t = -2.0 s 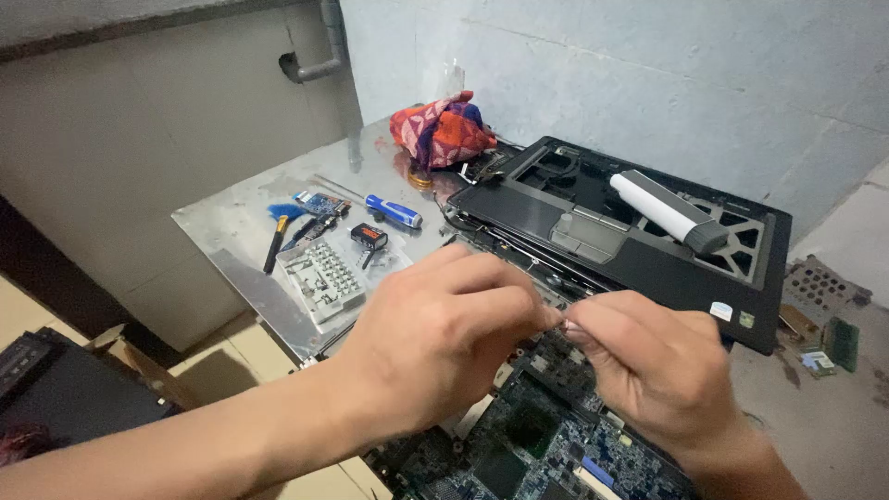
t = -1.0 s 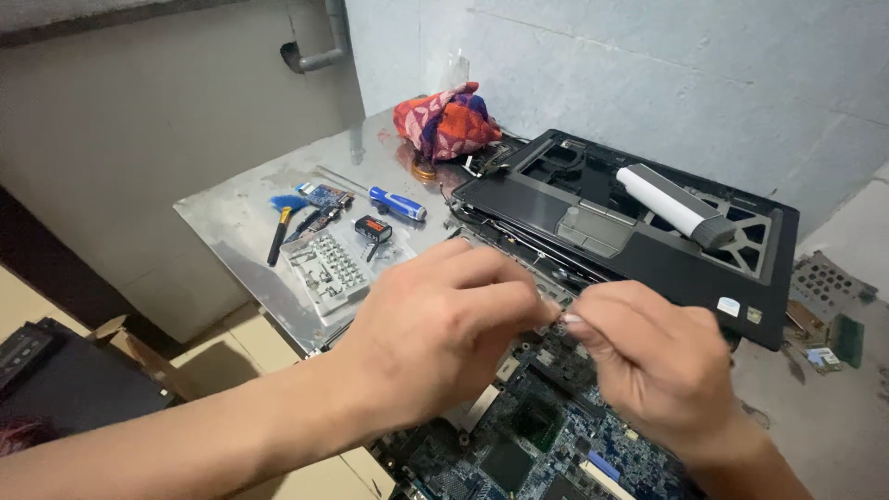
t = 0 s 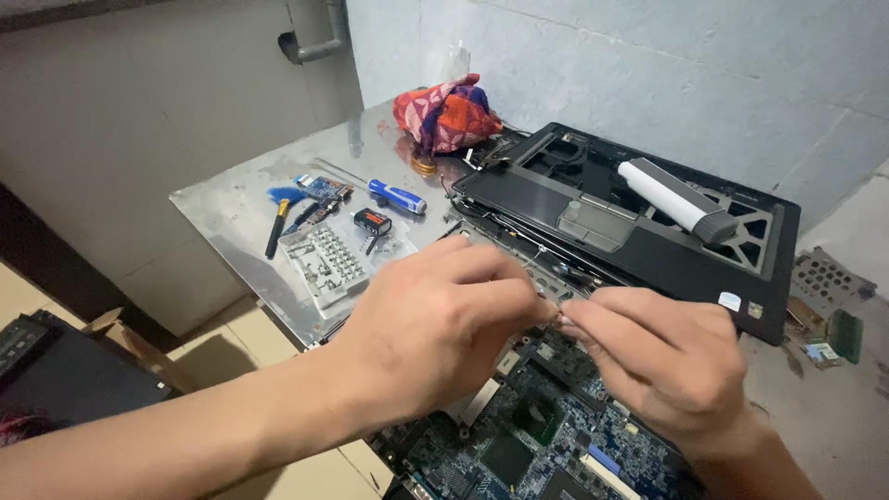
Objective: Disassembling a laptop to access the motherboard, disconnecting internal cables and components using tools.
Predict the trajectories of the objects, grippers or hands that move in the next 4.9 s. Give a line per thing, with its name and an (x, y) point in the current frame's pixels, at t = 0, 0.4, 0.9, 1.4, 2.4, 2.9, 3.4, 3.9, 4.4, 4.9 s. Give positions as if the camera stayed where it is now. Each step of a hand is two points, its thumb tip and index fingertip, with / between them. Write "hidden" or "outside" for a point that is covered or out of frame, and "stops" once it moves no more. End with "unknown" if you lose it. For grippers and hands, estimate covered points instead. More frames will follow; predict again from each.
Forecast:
pink tweezers: hidden hidden hidden (554, 322) (574, 324) (586, 325) (577, 326) (569, 328) (562, 328) (561, 340)
small grey plastic tip cap: (565, 319) (552, 317) (563, 321) (574, 325) (609, 333) (597, 326) (599, 332) (606, 332) (610, 337) (614, 354)
silver and green-handled screwdrivers: hidden hidden (599, 329) (641, 381) (671, 352) (668, 383) (653, 377) (672, 354) (706, 374) (704, 352)
left hand: (524, 306)/(537, 321) (524, 308)/(534, 316) (514, 307)/(523, 315) (524, 299)/(540, 321) (543, 307)/(566, 327) (561, 311)/(566, 315) (562, 315)/(577, 323) (566, 318)/(568, 320) (554, 322)/(567, 317) (571, 335)/(564, 328)
right hand: (578, 317)/(574, 308) (556, 322)/(553, 319) (554, 302)/(579, 387) (584, 323)/(586, 314) (581, 343)/(598, 302) (609, 318)/(602, 307) (599, 330)/(613, 334) (612, 363)/(591, 312) (566, 362)/(601, 314) (570, 357)/(592, 345)

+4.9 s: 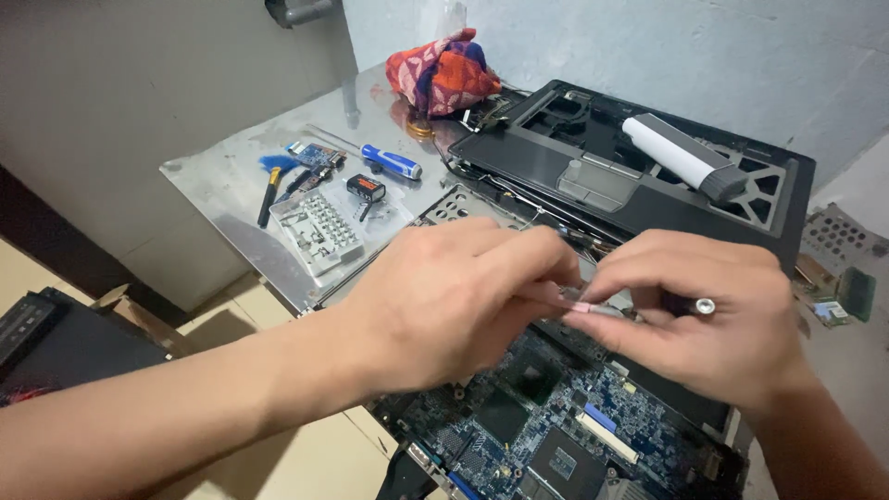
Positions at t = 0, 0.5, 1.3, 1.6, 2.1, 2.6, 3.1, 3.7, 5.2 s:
pink tweezers: (553, 297) (554, 301) (547, 309) (548, 305) (547, 292) (520, 268) (530, 270) (558, 263) (526, 287)
small grey plastic tip cap: (608, 312) (629, 321) (630, 336) (631, 329) (620, 308) (571, 272) (552, 274) (586, 269) (569, 305)
silver and green-handled screwdrivers: (702, 307) (727, 295) (728, 304) (734, 302) (735, 301) (676, 314) (613, 313) (656, 296) (671, 263)
left hand: (563, 293)/(555, 285) (582, 298)/(571, 285) (560, 321)/(578, 281) (569, 313)/(573, 281) (557, 301)/(568, 289) (534, 276)/(533, 264) (519, 266)/(527, 270) (546, 261)/(533, 266) (509, 261)/(519, 297)
right hand: (564, 317)/(586, 304) (579, 325)/(611, 292) (572, 342)/(597, 310) (576, 333)/(605, 314) (564, 315)/(594, 294) (574, 280)/(576, 261) (561, 282)/(555, 278) (611, 269)/(571, 258) (606, 368)/(574, 320)

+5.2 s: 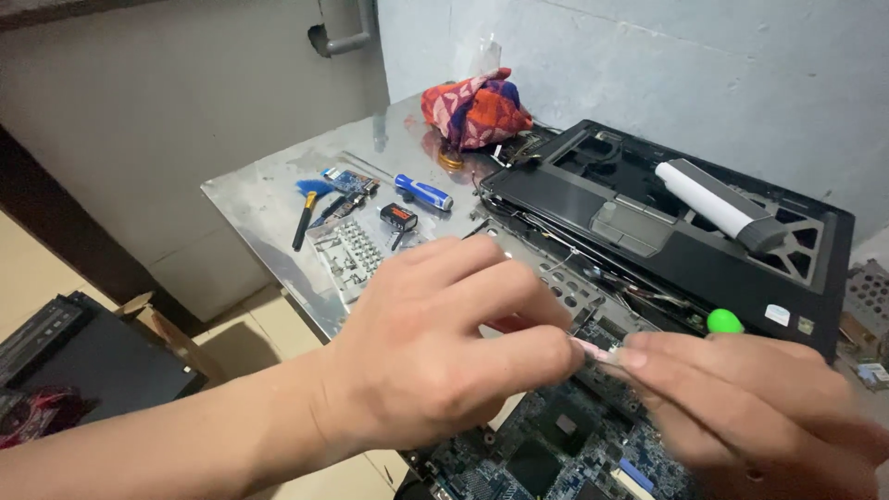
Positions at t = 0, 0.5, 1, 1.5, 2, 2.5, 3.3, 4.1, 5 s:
pink tweezers: (576, 343) (587, 352) (585, 351) (564, 329) (582, 346) (603, 351) (612, 352) (626, 376) (604, 358)
small grey plastic tip cap: (611, 358) (623, 361) (626, 361) (680, 333) (649, 357) (647, 360) (620, 348) (642, 381) (632, 367)
silver and green-handled screwdrivers: (724, 324) (743, 460) (735, 454) (784, 418) (750, 432) (747, 432) (710, 420) (717, 466) (694, 432)
left hand: (562, 316)/(567, 351) (558, 318)/(564, 355) (551, 305)/(551, 355) (547, 305)/(535, 330) (528, 304)/(553, 335) (549, 300)/(572, 343) (554, 310)/(572, 352) (594, 324)/(576, 369) (581, 325)/(575, 350)
right hand: (651, 429)/(617, 375) (629, 377)/(628, 355) (639, 373)/(624, 348) (697, 333)/(674, 320) (672, 349)/(652, 344) (674, 348)/(649, 353) (639, 341)/(620, 331) (648, 356)/(621, 340) (636, 363)/(623, 367)

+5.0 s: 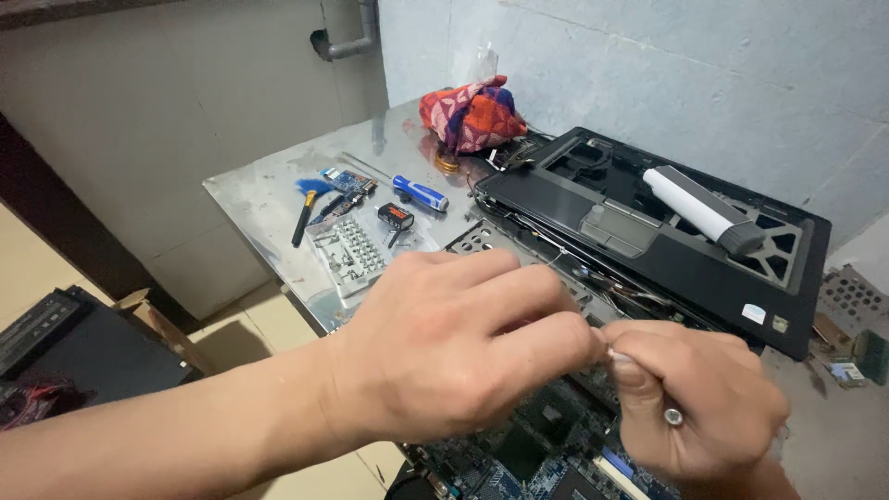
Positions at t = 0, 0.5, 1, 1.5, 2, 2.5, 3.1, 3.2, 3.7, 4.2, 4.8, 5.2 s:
pink tweezers: (588, 342) (581, 337) (575, 328) (570, 320) hidden hidden hidden hidden hidden hidden hidden hidden
small grey plastic tip cap: (617, 356) (610, 342) (590, 328) (597, 314) (589, 309) (588, 309) (586, 303) (586, 302) (595, 296) (603, 291) (609, 285) (587, 293)
silver and green-handled screwdrivers: (672, 415) (670, 401) (672, 383) (690, 389) (682, 374) (677, 375) (672, 370) (671, 370) (676, 361) (687, 358) (701, 333) (657, 351)
left hand: (566, 310)/(562, 335) (580, 339)/(544, 327) (573, 322)/(537, 321) (571, 294)/(554, 358) (573, 306)/(561, 371) (572, 309)/(544, 367) (568, 296)/(555, 351) (566, 293)/(551, 351) (574, 292)/(568, 366) (591, 291)/(577, 355) (599, 295)/(573, 355) (578, 300)/(558, 355)
right hand: (620, 351)/(608, 356) (610, 340)/(597, 320) (597, 336)/(584, 311) (599, 303)/(610, 284) (597, 299)/(596, 301) (594, 300)/(597, 301) (590, 298)/(604, 303) (586, 299)/(603, 304) (599, 294)/(619, 306) (607, 288)/(626, 302) (613, 279)/(631, 282) (596, 290)/(606, 288)

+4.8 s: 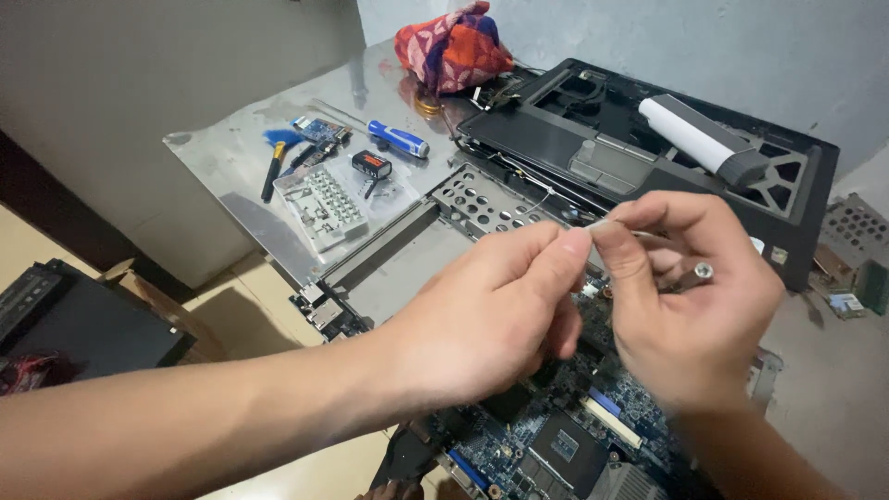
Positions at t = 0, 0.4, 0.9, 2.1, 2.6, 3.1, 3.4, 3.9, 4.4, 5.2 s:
pink tweezers: hidden hidden hidden (580, 249) (592, 246) (596, 259) (575, 280) (562, 318) (564, 318) (572, 288)
small grey plastic tip cap: (599, 226) (575, 236) (582, 248) (595, 249) (610, 242) (616, 255) (587, 285) (582, 326) (587, 312) (595, 292)
silver and green-handled screwdrivers: (697, 272) (650, 294) (685, 299) (706, 305) (706, 302) (739, 313) (736, 317) (679, 330) (696, 315) (729, 286)
left hand: (587, 235)/(559, 302) (564, 243)/(543, 303) (558, 250)/(529, 312) (580, 250)/(543, 297) (593, 247)/(571, 298) (592, 263)/(565, 300) (570, 283)/(522, 315) (554, 325)/(516, 335) (553, 324)/(511, 340) (558, 297)/(521, 304)
right hand: (604, 219)/(623, 221) (585, 232)/(596, 229) (577, 248)/(595, 233) (604, 230)/(595, 231) (612, 236)/(619, 234) (613, 251)/(631, 240) (579, 286)/(589, 270) (556, 325)/(587, 332) (557, 350)/(580, 320) (586, 315)/(598, 272)

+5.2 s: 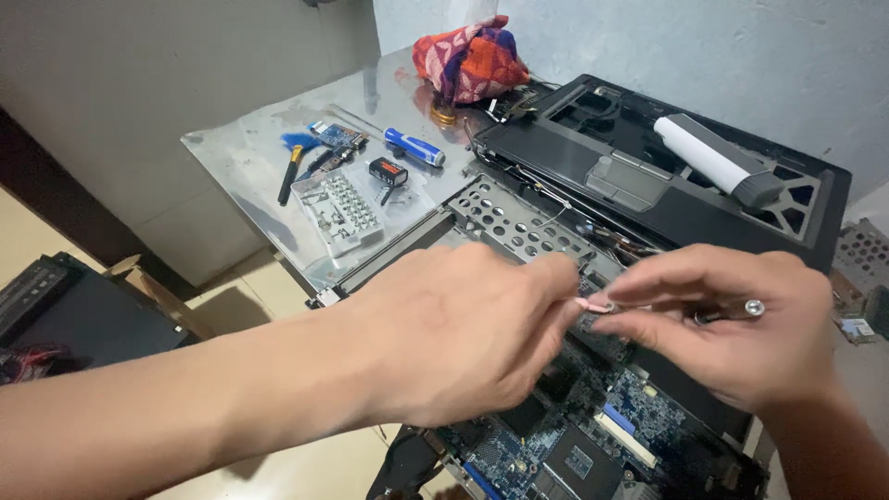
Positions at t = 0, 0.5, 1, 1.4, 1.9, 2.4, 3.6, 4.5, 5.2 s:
pink tweezers: (586, 304) (595, 294) (592, 292) (589, 299) (581, 291) (560, 300) hidden hidden (611, 295)
small grey plastic tip cap: (607, 308) (615, 295) (604, 297) (598, 302) (599, 292) (572, 303) (600, 284) (630, 265) (630, 287)
silver and green-handled screwdrivers: (743, 308) (764, 303) (767, 313) (750, 323) (761, 320) (706, 327) (733, 315) (758, 303) (761, 338)
left hand: (572, 313)/(534, 318) (582, 302)/(540, 312) (583, 303)/(540, 314) (578, 315)/(540, 320) (579, 289)/(529, 334) (558, 302)/(511, 340) (589, 300)/(546, 348) (623, 293)/(578, 333) (625, 318)/(589, 341)
right hand: (597, 331)/(611, 288) (602, 309)/(623, 276) (598, 314)/(622, 292) (585, 317)/(607, 297) (599, 301)/(617, 293) (573, 306)/(577, 299) (600, 286)/(622, 288) (619, 259)/(652, 257) (628, 289)/(655, 278)

